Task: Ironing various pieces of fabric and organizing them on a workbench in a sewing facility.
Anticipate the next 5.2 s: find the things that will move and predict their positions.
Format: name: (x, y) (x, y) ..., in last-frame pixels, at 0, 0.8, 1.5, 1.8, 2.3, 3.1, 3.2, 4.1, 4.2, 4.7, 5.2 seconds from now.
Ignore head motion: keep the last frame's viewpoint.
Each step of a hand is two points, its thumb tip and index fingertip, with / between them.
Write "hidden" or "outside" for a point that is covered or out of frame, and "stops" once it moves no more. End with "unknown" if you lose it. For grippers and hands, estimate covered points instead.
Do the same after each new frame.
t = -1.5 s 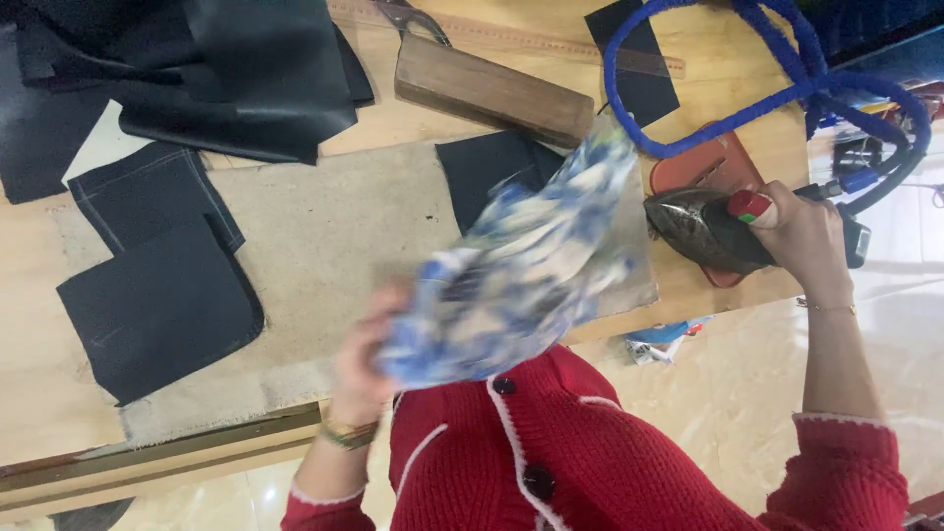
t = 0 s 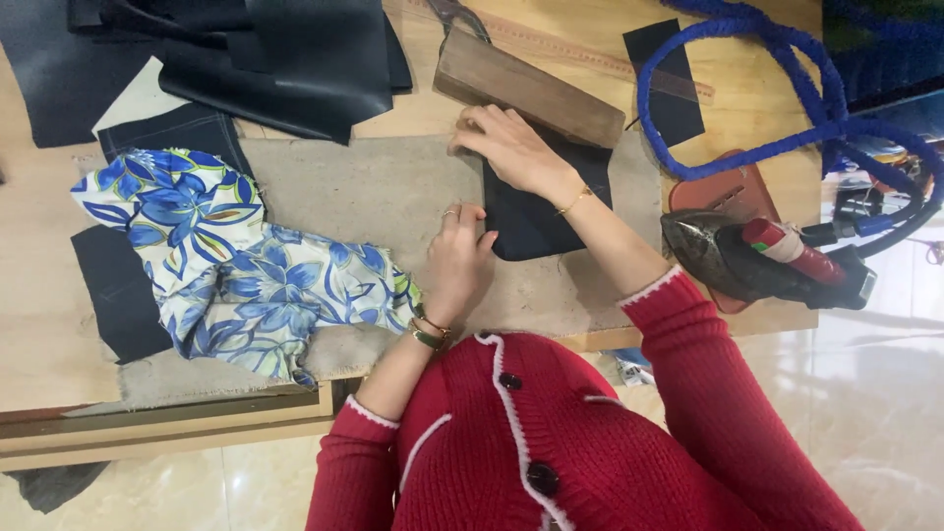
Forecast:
black leather pocket piece with rounded corner: (543, 204) (536, 236) (512, 227) (502, 244) (518, 269) (479, 240) stops
left hand: (491, 234)/(481, 218) (502, 251)/(498, 227) (465, 249)/(460, 238) (498, 271)/(486, 242) (485, 241)/(478, 242) (544, 239)/(548, 199) (543, 241)/(547, 200) (542, 238)/(543, 204) (542, 241)/(542, 204) (537, 246)/(535, 204) (424, 283)/(381, 266)
right hand: (484, 151)/(454, 148) (517, 233)/(522, 223) (496, 238)/(479, 205) (506, 242)/(493, 233) (566, 211)/(558, 192) (571, 224)/(561, 210) (571, 227)/(563, 212) (567, 242)/(563, 220) stops

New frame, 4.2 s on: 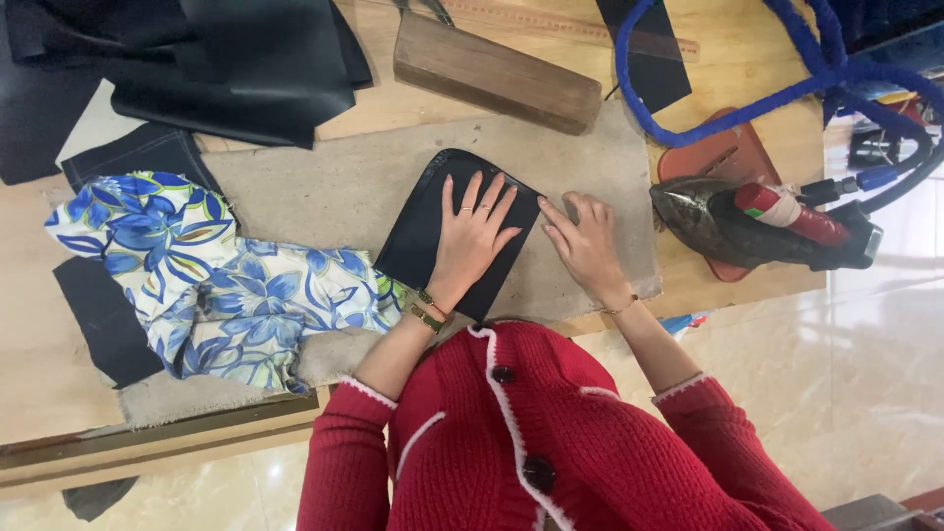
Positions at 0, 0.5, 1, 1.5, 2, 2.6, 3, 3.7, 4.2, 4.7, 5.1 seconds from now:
steam iron with red handle: (760, 221) (760, 221) (760, 221) (760, 221) (760, 221) (760, 221) (760, 221) (760, 221) (740, 229) (617, 240) (590, 227)
blue and white floral cloth: (214, 280) (214, 280) (214, 280) (216, 281) (423, 245) (437, 248) (420, 247) stops
left hand: (521, 227)/(517, 189) (515, 234)/(507, 191) (402, 283)/(357, 270) (368, 258)/(364, 260) (579, 227)/(585, 208) (426, 162)/(420, 163) (543, 226)/(525, 180) (542, 236)/(542, 185) (540, 235)/(541, 187) (531, 222)/(518, 197) (523, 216)/(509, 203)
right hand: (547, 225)/(541, 203) (547, 225)/(540, 201) (546, 224)/(537, 200) (545, 225)/(539, 203) (548, 227)/(556, 218) (554, 227)/(556, 222) (553, 227)/(554, 220) (719, 212)/(761, 158) (755, 204)/(775, 169) (592, 220)/(616, 193) (557, 208)/(588, 189)

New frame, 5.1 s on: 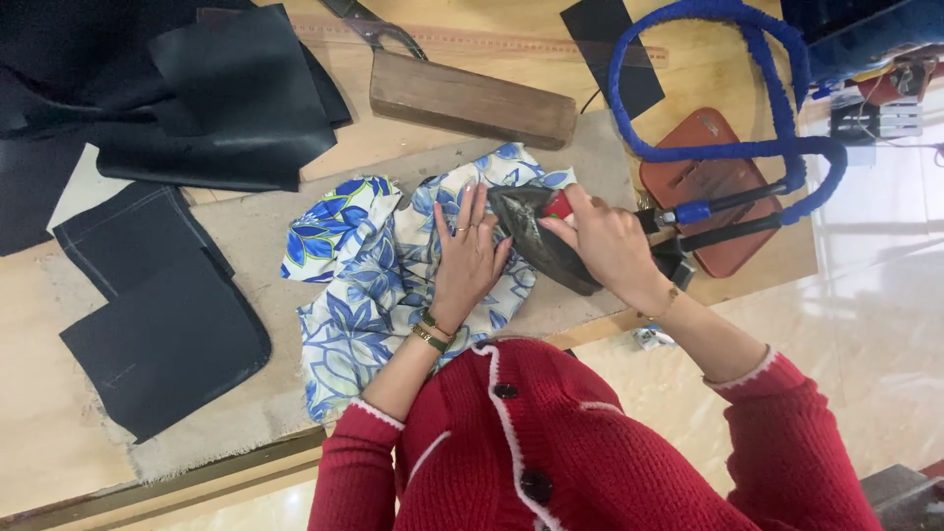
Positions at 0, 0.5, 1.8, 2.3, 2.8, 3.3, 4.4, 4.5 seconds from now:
steam iron with red handle: (578, 239) (556, 225) (550, 218) (538, 211) stops
left hand: (511, 235)/(496, 223) (449, 193)/(437, 179) (472, 222)/(451, 198) (426, 212)/(428, 200) (428, 214)/(437, 195) (424, 219)/(427, 196) (429, 218)/(433, 202) (428, 216)/(432, 203)
right hand: (543, 225)/(572, 203) (523, 212)/(552, 198) (511, 204)/(544, 186) (502, 195)/(530, 179) (500, 207)/(535, 184) (500, 194)/(533, 179) stops

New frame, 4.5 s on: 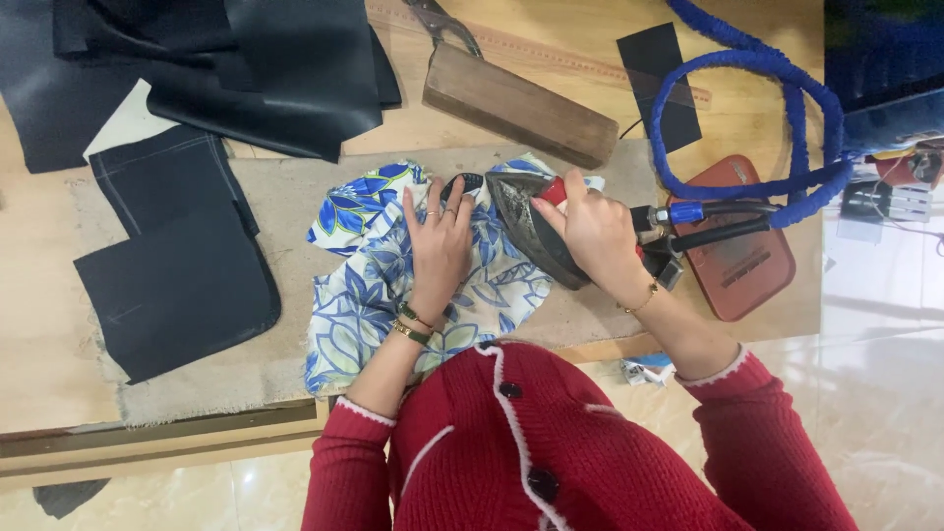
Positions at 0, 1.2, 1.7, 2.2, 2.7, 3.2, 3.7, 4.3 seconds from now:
steam iron with red handle: (571, 227) (678, 305) (762, 263) stops
blue and white floral cloth: (420, 268) (441, 267) (235, 292) (149, 328) stops
wooden pressing block: (519, 105) (519, 105) (519, 105) (519, 105) (508, 111) (516, 160) stops
left hand: (459, 211)/(467, 199) (478, 214)/(478, 211) (203, 268)/(187, 272) (488, 242)/(484, 204) (538, 251)/(533, 214) (531, 250)/(529, 224) (491, 227)/(487, 210) (500, 224)/(482, 188)
right hand: (539, 203)/(567, 193) (667, 244)/(674, 242) (780, 215)/(780, 220) (577, 167)/(595, 111) (519, 161)/(533, 93) (521, 210)/(544, 150) (510, 212)/(506, 168) (510, 209)/(512, 165)

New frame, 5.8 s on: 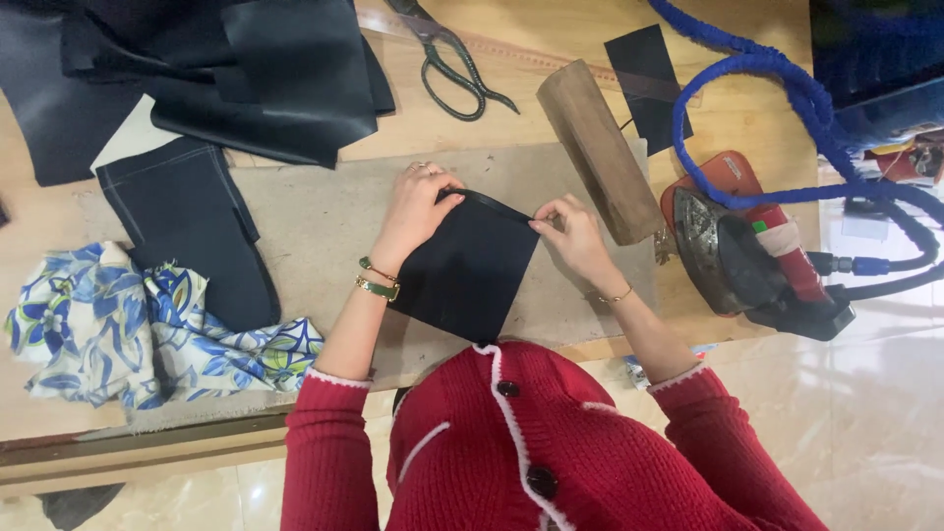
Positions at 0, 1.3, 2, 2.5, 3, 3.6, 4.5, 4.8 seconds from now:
black leather pocket piece with rounded corner: (465, 265) (479, 209) stops
wooden pressing block: (599, 152) (599, 152) (597, 151) (588, 156) (573, 156) (576, 145) stops
left hand: (462, 200)/(460, 191) (477, 306)/(483, 298) (411, 226)/(403, 228) (404, 199)/(381, 190) (433, 233)/(418, 251) (425, 246)/(406, 231) (488, 285)/(448, 238) (494, 295)/(445, 240)
right hand: (537, 224)/(536, 215) (569, 250)/(564, 249) (584, 193)/(622, 139) (579, 200)/(605, 149) (567, 199)/(590, 152) (450, 317)/(429, 258) (500, 351)/(486, 288) (541, 303)/(546, 248)

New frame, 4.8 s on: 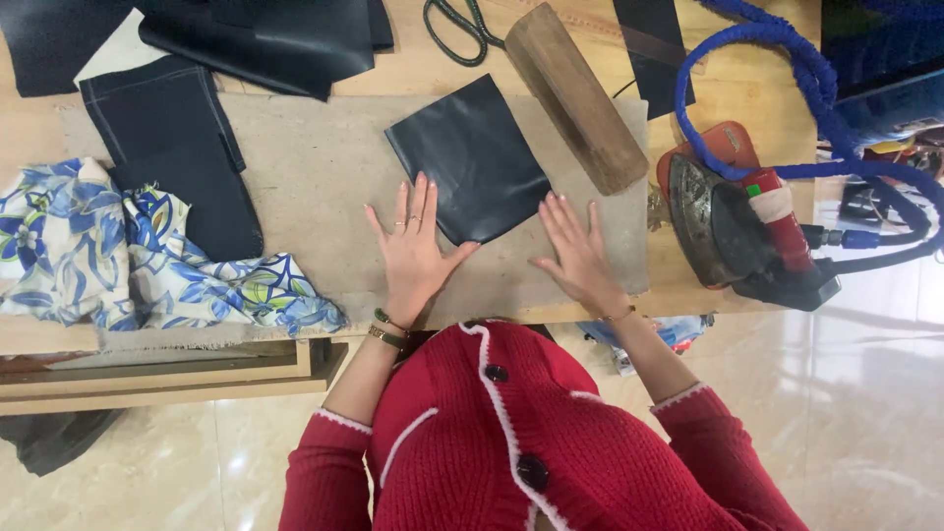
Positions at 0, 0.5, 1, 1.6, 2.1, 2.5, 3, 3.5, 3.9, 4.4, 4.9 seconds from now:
blue and white floral cloth: (133, 258) (133, 258) (133, 258) (133, 258) (133, 258) (133, 258) (133, 258) (196, 269) (322, 300) (450, 281) (463, 209)
left hand: (481, 244)/(434, 183) (480, 245)/(431, 182) (442, 192)/(403, 150) (480, 265)/(474, 223) (481, 288)/(472, 248) (368, 256)/(353, 226) (259, 273)/(221, 249) (422, 299)/(419, 298) (394, 338)/(403, 324) (324, 237)/(310, 223) (381, 70)/(380, 66)
right hand: (527, 256)/(537, 203) (507, 242)/(521, 185) (517, 239)/(541, 183) (520, 237)/(543, 184) (525, 238)/(540, 189) (539, 241)/(562, 195) (475, 270)/(473, 219) (410, 334)/(401, 268) (542, 323)/(537, 308) (624, 226)/(627, 248) (665, 186)/(704, 160)

